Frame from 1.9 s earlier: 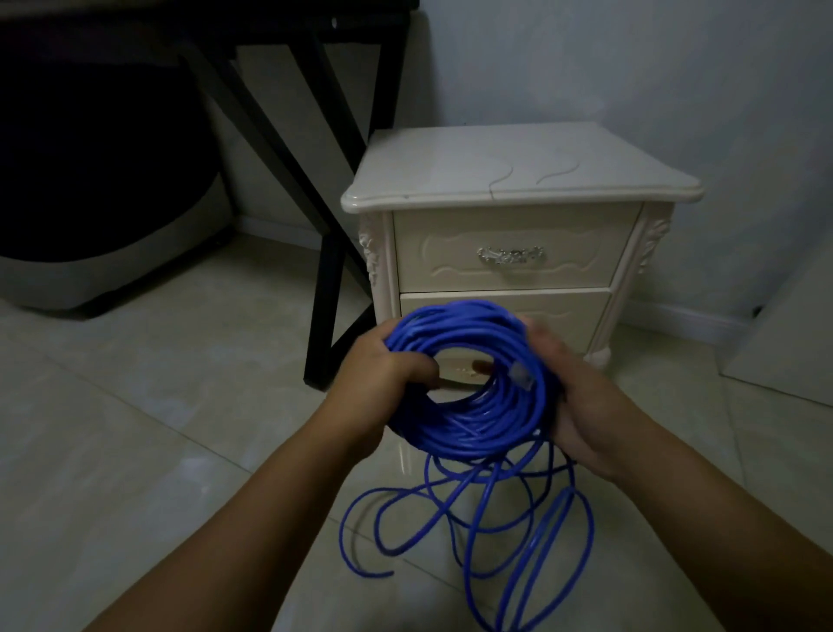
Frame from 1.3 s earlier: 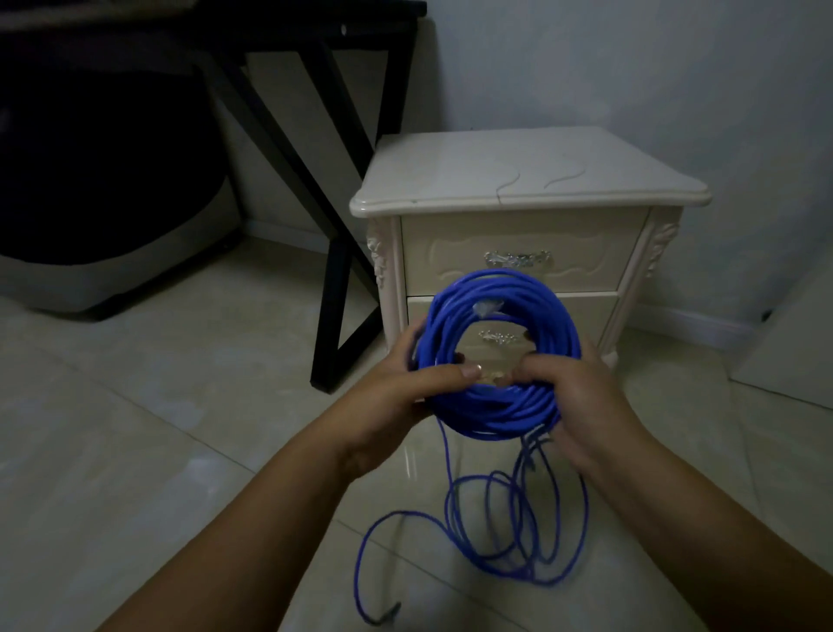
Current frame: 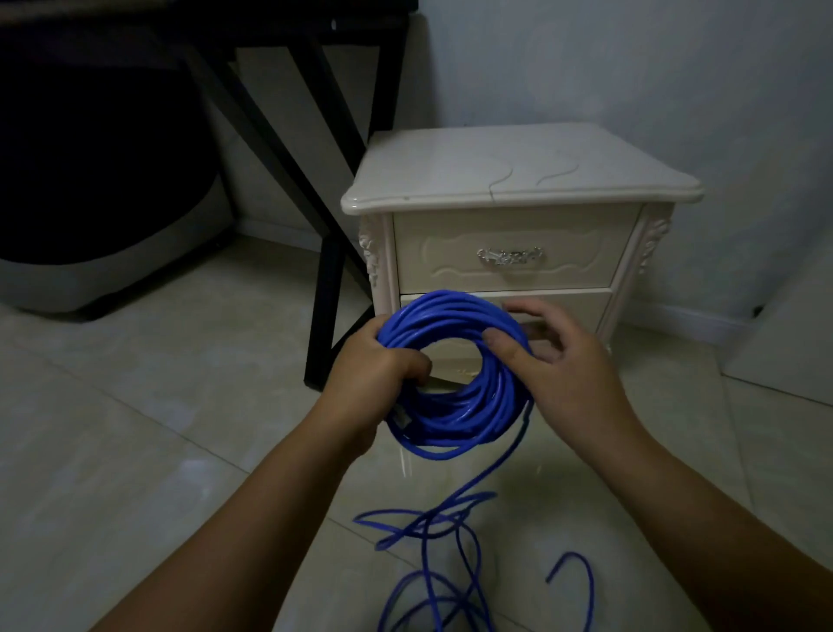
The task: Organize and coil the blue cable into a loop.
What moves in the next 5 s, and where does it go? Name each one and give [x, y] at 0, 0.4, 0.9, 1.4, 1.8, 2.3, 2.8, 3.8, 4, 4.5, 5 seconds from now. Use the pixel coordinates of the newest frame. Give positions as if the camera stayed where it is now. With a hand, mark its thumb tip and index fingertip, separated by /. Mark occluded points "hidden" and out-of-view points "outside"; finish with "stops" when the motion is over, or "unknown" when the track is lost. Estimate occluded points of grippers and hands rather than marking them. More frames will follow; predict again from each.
blue cable: [456, 373] [454, 391] [454, 356] [473, 412] [471, 413] [449, 350] [480, 375] [469, 370] [465, 356] [469, 407] [471, 402]
left hand: [426, 374]/[422, 340] [418, 391]/[425, 355] [436, 383]/[425, 365] [474, 430]/[494, 361] [446, 399]/[453, 366] [429, 371]/[425, 342] [491, 421]/[454, 289] [436, 374]/[440, 324] [439, 369]/[434, 334] [471, 424]/[491, 336] [447, 396]/[454, 349]
right hand: [487, 332]/[496, 306] [502, 329]/[482, 330] [455, 380]/[467, 348] [468, 426]/[452, 379] [467, 388]/[473, 334] [446, 384]/[464, 345] [499, 377]/[499, 333] [474, 368]/[490, 332] [473, 367]/[483, 340] [467, 416]/[452, 364] [468, 401]/[478, 340]

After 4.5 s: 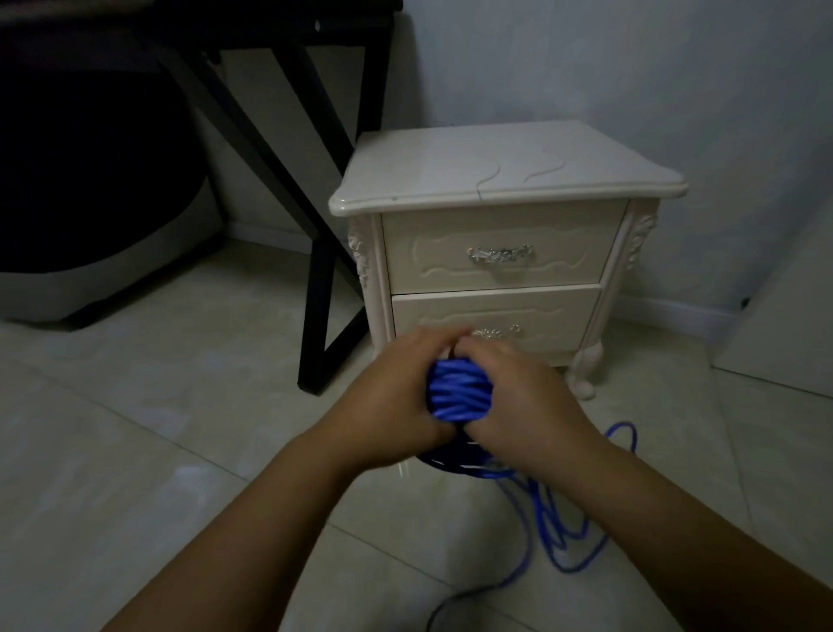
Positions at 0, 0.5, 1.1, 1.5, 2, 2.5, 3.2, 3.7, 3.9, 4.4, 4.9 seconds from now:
blue cable: [459, 407] [460, 401] [434, 360] [470, 352] [458, 396] [447, 384] [537, 322] [554, 309] [552, 303] [569, 288] [580, 291]
left hand: [461, 423]/[479, 335] [437, 396]/[443, 349] [408, 371]/[405, 350] [453, 363]/[440, 326] [444, 391]/[452, 354] [414, 384]/[415, 347] [454, 409]/[461, 441] [436, 383]/[449, 391] [488, 459]/[503, 442] [480, 423]/[480, 443] [444, 386]/[458, 391]
right hand: [457, 415]/[441, 363] [458, 400]/[467, 339] [427, 397]/[472, 325] [483, 371]/[489, 340] [449, 412]/[462, 324] [450, 397]/[458, 360] [545, 337]/[553, 322] [561, 333]/[571, 324] [556, 331]/[566, 323] [569, 315]/[580, 305] [580, 319]/[595, 311]

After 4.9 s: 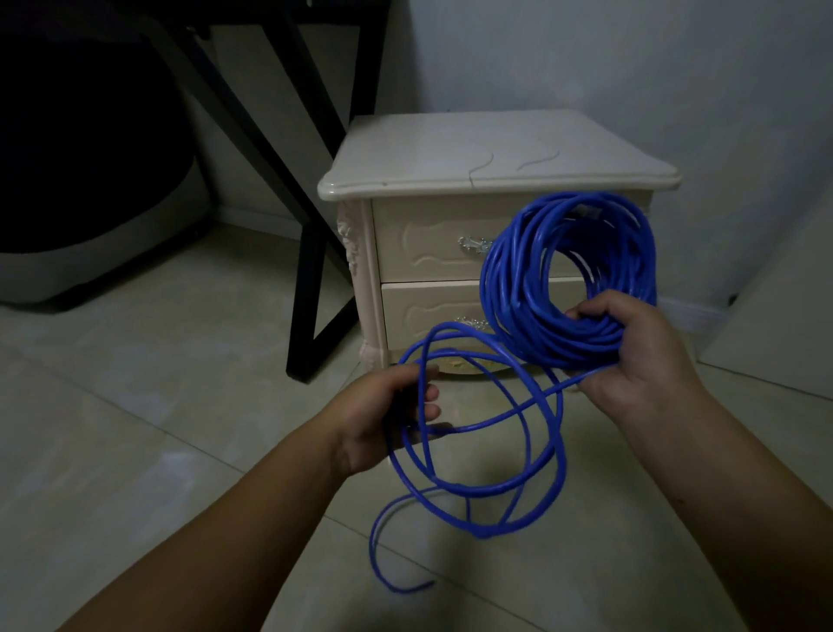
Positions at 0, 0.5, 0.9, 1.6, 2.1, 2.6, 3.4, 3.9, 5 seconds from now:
blue cable: [568, 281] [581, 280] [593, 277] [585, 284] [521, 328] [558, 308] [482, 387] [444, 387] [453, 348]
left hand: [430, 374]/[443, 380] [420, 353]/[426, 366] [424, 362]/[440, 375] [429, 340]/[449, 378] [406, 328]/[435, 329] [405, 309]/[426, 281] [460, 370]/[461, 306] [419, 371]/[424, 305] [425, 357]/[422, 329]
right hand: [567, 309]/[582, 302] [582, 308]/[595, 296] [597, 304]/[610, 291] [590, 311]/[601, 292] [541, 337]/[556, 292] [568, 320]/[573, 306] [509, 378]/[503, 339] [488, 391]/[477, 298] [466, 362]/[476, 329]

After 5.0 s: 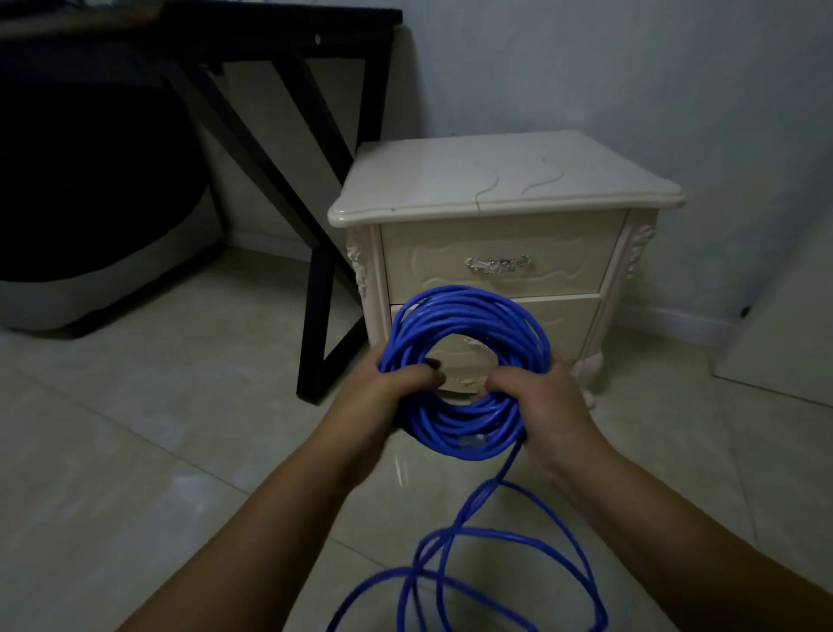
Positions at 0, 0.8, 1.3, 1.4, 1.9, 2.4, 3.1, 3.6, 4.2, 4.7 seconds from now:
blue cable: [466, 373] [450, 394] [471, 371] [463, 389] [457, 415] [446, 372] [462, 412] [468, 413] [514, 364] [558, 323]
left hand: [438, 383]/[434, 354] [416, 392]/[416, 365] [451, 393]/[435, 346] [454, 405]/[422, 312] [446, 417]/[449, 368] [423, 386]/[423, 360] [456, 406]/[453, 373] [463, 411]/[455, 361] [547, 526]/[556, 496] [409, 411]/[432, 413]
right hand: [480, 386]/[488, 353] [463, 370]/[474, 335] [483, 388]/[491, 351] [486, 389]/[481, 336] [456, 413]/[462, 344] [451, 399]/[469, 368] [463, 415]/[458, 342] [482, 405]/[476, 359] [518, 367]/[535, 347] [562, 339]/[575, 331]

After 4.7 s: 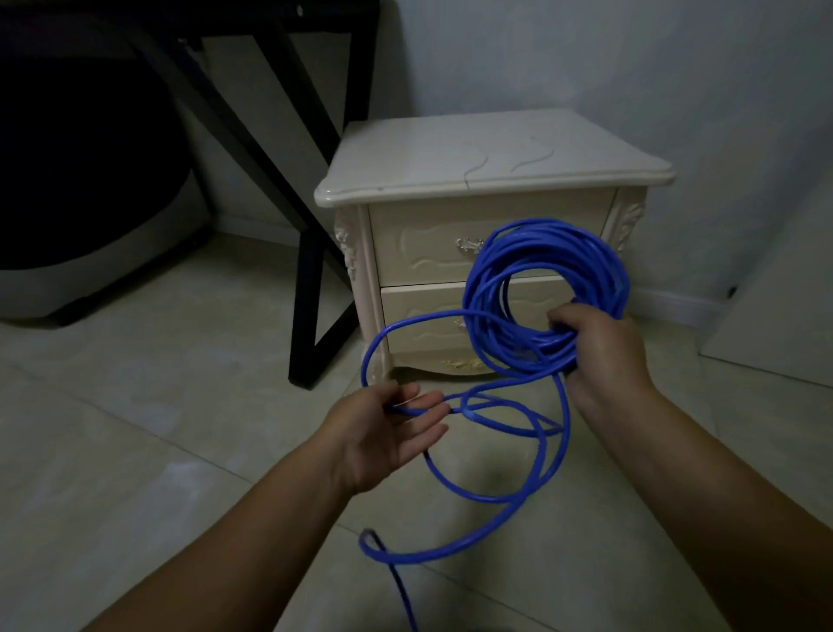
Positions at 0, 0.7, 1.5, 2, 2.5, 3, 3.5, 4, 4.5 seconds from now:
blue cable: [545, 300] [561, 287] [551, 305] [467, 385] [453, 353] [447, 340] [460, 380] [454, 377] [448, 355]
left hand: [398, 390]/[420, 392] [390, 367]/[355, 341] [440, 394]/[436, 366] [465, 392]/[464, 316] [423, 353]/[417, 339] [428, 365]/[420, 352] [457, 401]/[459, 293] [439, 365]/[433, 325] [420, 356]/[410, 317]
right hand: [549, 316]/[562, 308] [563, 311]/[577, 304] [556, 326]/[571, 316] [475, 384]/[470, 341] [476, 321]/[483, 298] [461, 346]/[470, 324] [462, 389]/[449, 321] [455, 376]/[467, 303] [457, 355]/[475, 319]

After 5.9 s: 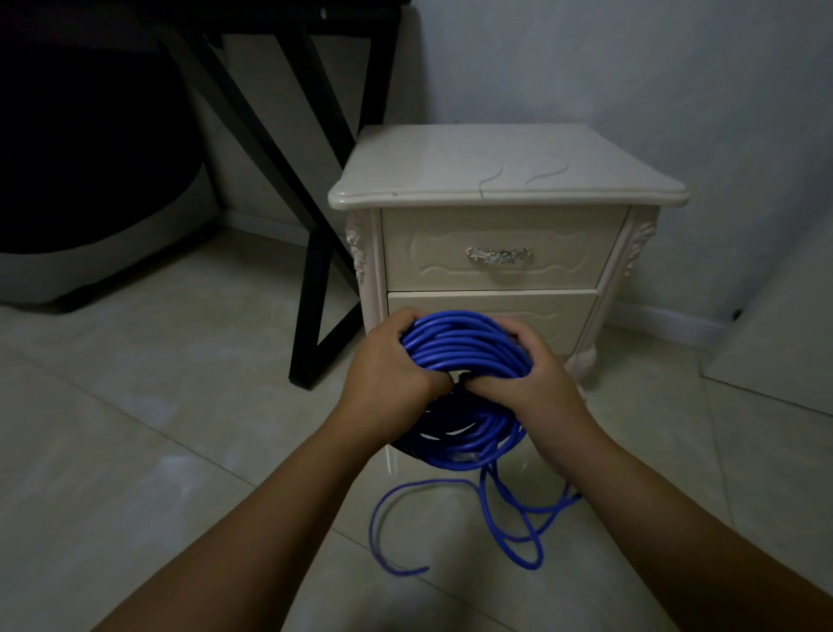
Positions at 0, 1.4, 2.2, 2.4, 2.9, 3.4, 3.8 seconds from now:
blue cable: [462, 388] [469, 382] [460, 366] [457, 362] [476, 359] [465, 395] [469, 373]
left hand: [449, 386]/[447, 330] [471, 399]/[474, 318] [433, 369]/[427, 321] [429, 369]/[420, 336] [456, 375]/[450, 336] [455, 390]/[465, 334] [441, 369]/[446, 315]
right hand: [462, 385]/[478, 325] [476, 394]/[461, 328] [473, 364]/[486, 295] [472, 362]/[485, 310] [488, 375]/[493, 350] [467, 395]/[451, 323] [472, 374]/[481, 306]

